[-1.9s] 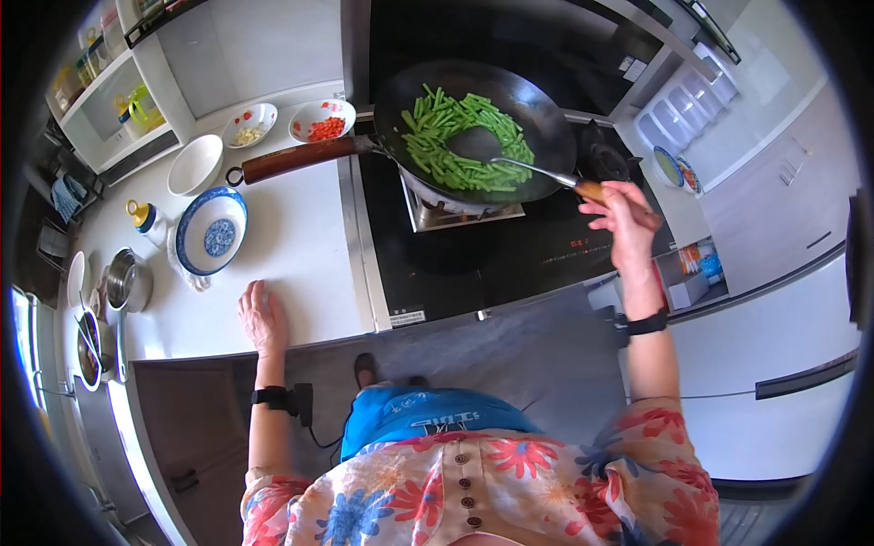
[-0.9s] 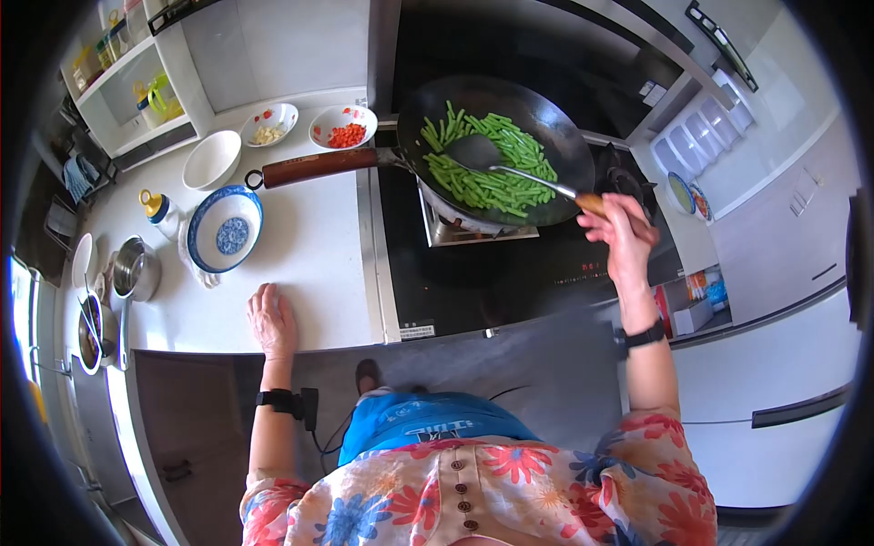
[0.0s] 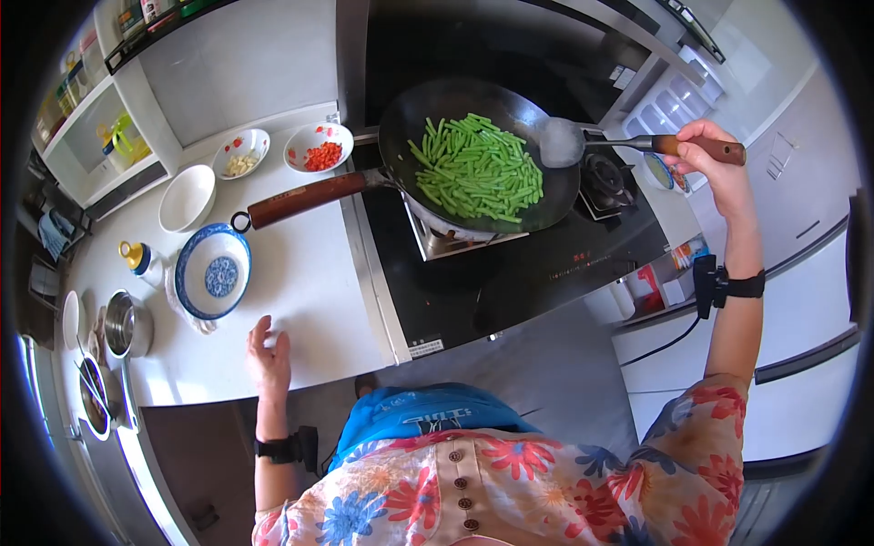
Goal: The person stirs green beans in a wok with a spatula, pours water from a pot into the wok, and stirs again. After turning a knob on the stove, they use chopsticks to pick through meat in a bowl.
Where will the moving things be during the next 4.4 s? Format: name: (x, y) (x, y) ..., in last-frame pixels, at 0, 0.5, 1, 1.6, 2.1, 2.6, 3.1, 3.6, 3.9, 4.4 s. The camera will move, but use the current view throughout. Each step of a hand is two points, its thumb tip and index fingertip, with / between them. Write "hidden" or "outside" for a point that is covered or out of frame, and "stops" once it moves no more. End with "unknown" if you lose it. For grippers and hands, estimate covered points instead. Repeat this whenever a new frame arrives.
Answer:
metal spatula with wooden handle: (639, 143) (590, 124) (539, 180) (554, 190) (592, 156) (585, 142) (539, 133) (547, 205) (569, 203) (569, 175)
left hand: (280, 336)/(268, 319) (237, 234)/(228, 212) (250, 220)/(247, 202) stops
right hand: (685, 143)/(684, 137) (626, 141)/(626, 133) (612, 197)/(612, 193) (605, 210)/(605, 206) (642, 123)/(640, 125) (628, 133)/(625, 132) (586, 151)/(586, 143) (608, 226)/(607, 222) (625, 220)/(624, 217) (625, 185)/(624, 180)

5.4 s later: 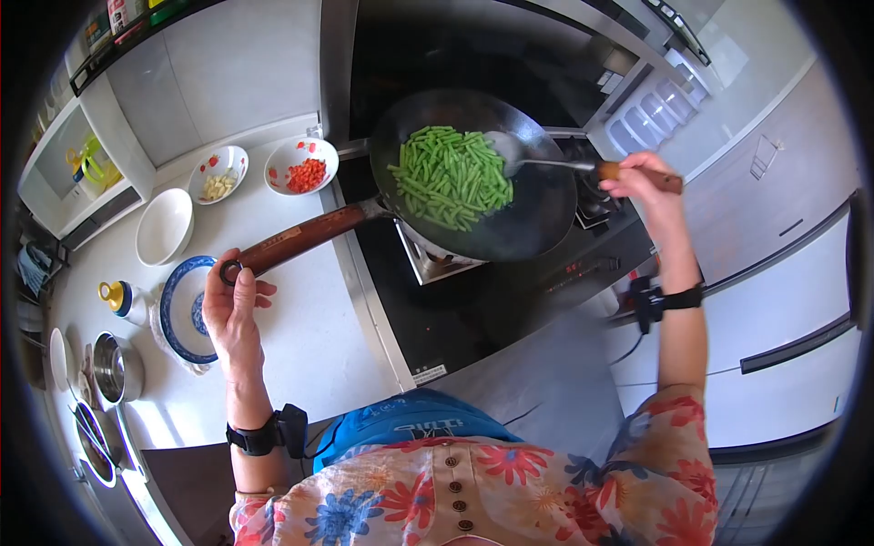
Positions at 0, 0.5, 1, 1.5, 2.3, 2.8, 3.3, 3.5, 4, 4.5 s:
metal spatula with wooden handle: (580, 167) (552, 210) (559, 209) (588, 178) (561, 223) (567, 205) (585, 181) (591, 160) (573, 160) (554, 210)
right hand: (626, 170)/(623, 166) (614, 224)/(610, 221) (615, 226)/(614, 220) (632, 180)/(630, 177) (628, 240)/(627, 237) (628, 218)/(624, 212) (650, 143)/(642, 145) (648, 148)/(640, 146) (628, 159)/(623, 155) (616, 225)/(612, 219)

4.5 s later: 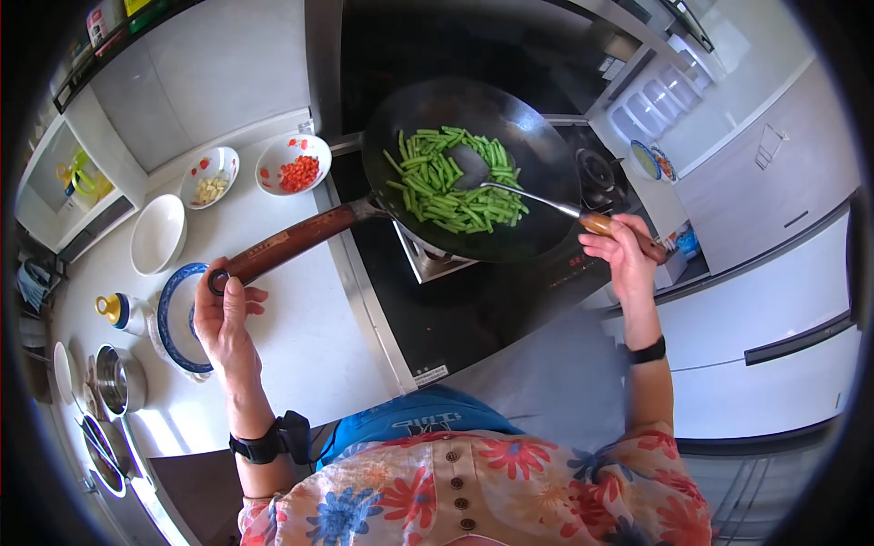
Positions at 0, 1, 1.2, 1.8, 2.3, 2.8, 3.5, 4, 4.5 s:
metal spatula with wooden handle: (557, 206) (577, 168) (621, 141) (550, 177) (600, 145) (554, 167) (535, 110) (592, 177) (589, 155)
right hand: (622, 223)/(618, 216) (644, 147)/(637, 145) (676, 133)/(671, 128) (625, 187)/(620, 180) (646, 166)/(648, 156) (617, 201)/(618, 193) (599, 91)/(592, 80) (669, 171)/(661, 166) (654, 141)/(648, 138)

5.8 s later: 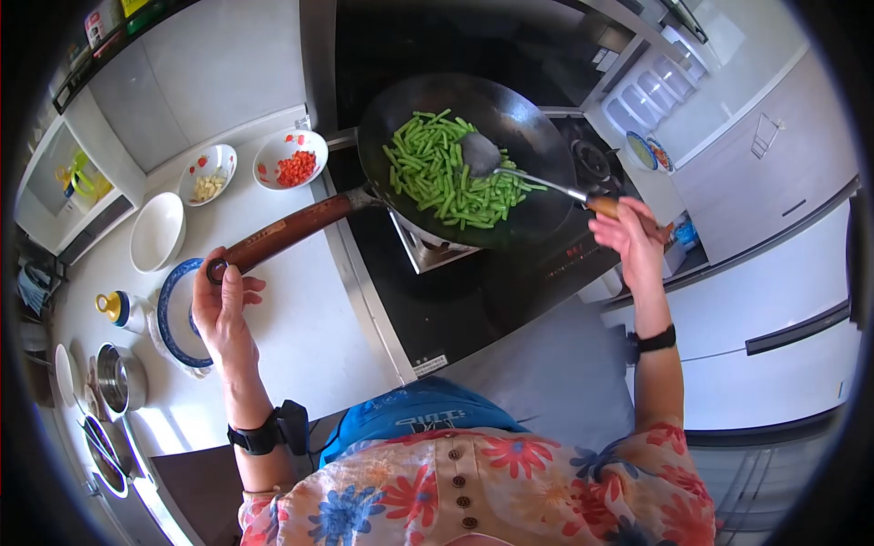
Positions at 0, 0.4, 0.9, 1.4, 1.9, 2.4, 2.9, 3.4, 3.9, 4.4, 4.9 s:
metal spatula with wooden handle: (567, 191) (630, 149) (597, 120) (552, 188) (578, 201) (588, 153) (527, 135) (575, 194) (570, 198) (625, 142) (535, 169)
left hand: (230, 270)/(227, 251) (231, 270)/(227, 249) (229, 270)/(226, 250) (230, 269)/(226, 249) (231, 270)/(227, 251) (230, 270)/(227, 250) (229, 269)/(227, 250) (230, 271)/(227, 251) (231, 273)/(224, 254) (289, 353)/(271, 340) (288, 360)/(277, 348)
right hand: (630, 206)/(627, 200) (676, 126)/(672, 122) (644, 122)/(641, 117) (631, 197)/(628, 191) (639, 212)/(637, 205) (643, 161)/(643, 154) (584, 164)/(586, 153) (647, 205)/(645, 197) (640, 216)/(636, 211) (678, 125)/(671, 126) (584, 222)/(580, 216)

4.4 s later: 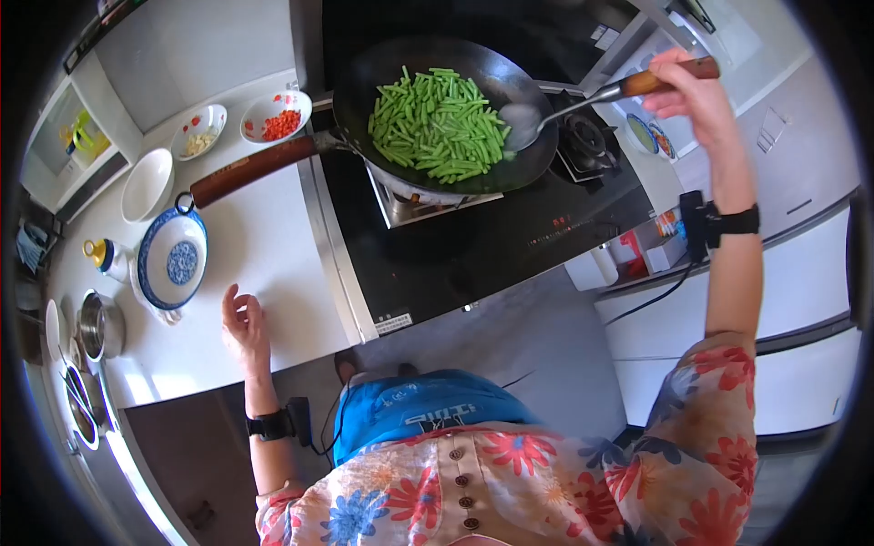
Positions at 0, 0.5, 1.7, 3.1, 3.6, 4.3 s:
metal spatula with wooden handle: (606, 94) (503, 112) (476, 174) (476, 174) (515, 113) (559, 96)
left hand: (251, 298)/(236, 284) (250, 305)/(241, 293) (247, 308)/(244, 296) (249, 305)/(245, 296) (224, 271)/(210, 248) (191, 194)/(200, 173)
right hand: (655, 64)/(651, 69) (547, 155)/(540, 146) (454, 306)/(460, 306) (538, 277)/(537, 255) (542, 144)/(540, 126) (620, 66)/(606, 73)

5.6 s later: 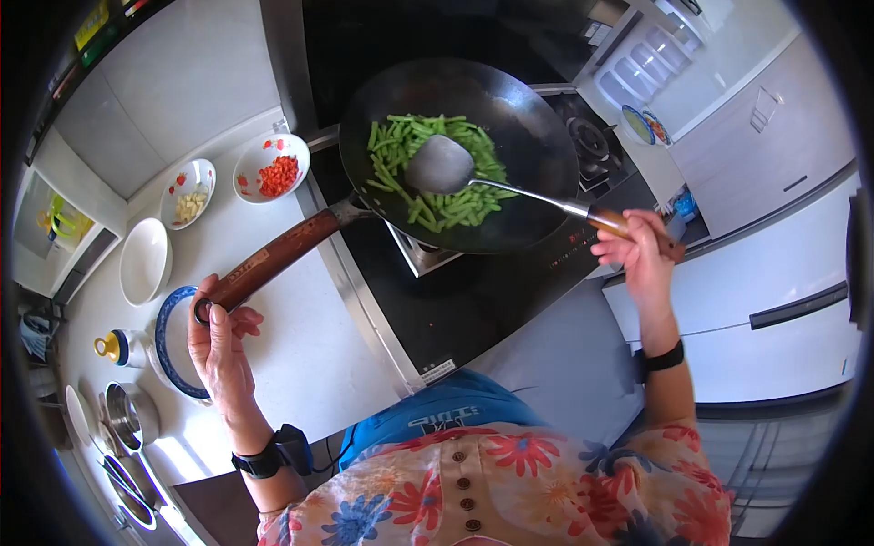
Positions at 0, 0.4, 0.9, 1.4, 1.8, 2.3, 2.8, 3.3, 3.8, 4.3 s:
metal spatula with wooden handle: (549, 199) (575, 191) (574, 175) (564, 190) (565, 175) (586, 147) (582, 142) (576, 117) (560, 197) (555, 182)
right hand: (633, 214)/(621, 209) (655, 202)/(644, 199) (653, 181)/(642, 179) (637, 199)/(627, 197) (646, 181)/(636, 180) (661, 135)/(650, 134) (653, 105)/(640, 114) (643, 115)/(633, 111) (635, 209)/(625, 205) (638, 198)/(627, 198)

